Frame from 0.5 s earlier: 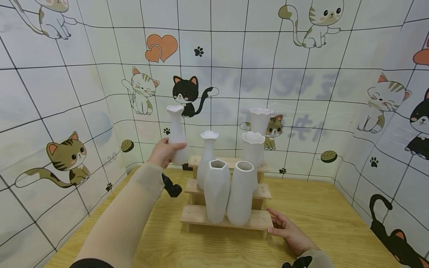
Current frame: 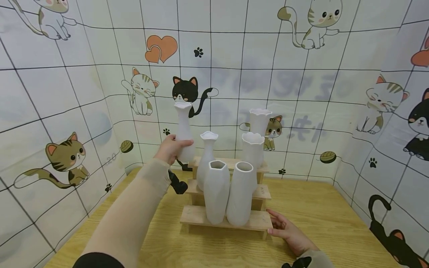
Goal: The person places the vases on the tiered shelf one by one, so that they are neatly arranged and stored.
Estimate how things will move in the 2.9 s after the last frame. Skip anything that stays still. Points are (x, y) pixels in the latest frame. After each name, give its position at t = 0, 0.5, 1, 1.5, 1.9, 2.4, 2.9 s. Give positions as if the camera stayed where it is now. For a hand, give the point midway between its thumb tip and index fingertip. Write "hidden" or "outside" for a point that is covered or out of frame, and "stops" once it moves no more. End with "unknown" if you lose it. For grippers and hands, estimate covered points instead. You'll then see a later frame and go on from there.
white narrow-necked vase with flared rim: (184, 134) (193, 133) (197, 134) stops
left hand: (189, 139) (198, 139) (201, 142) stops

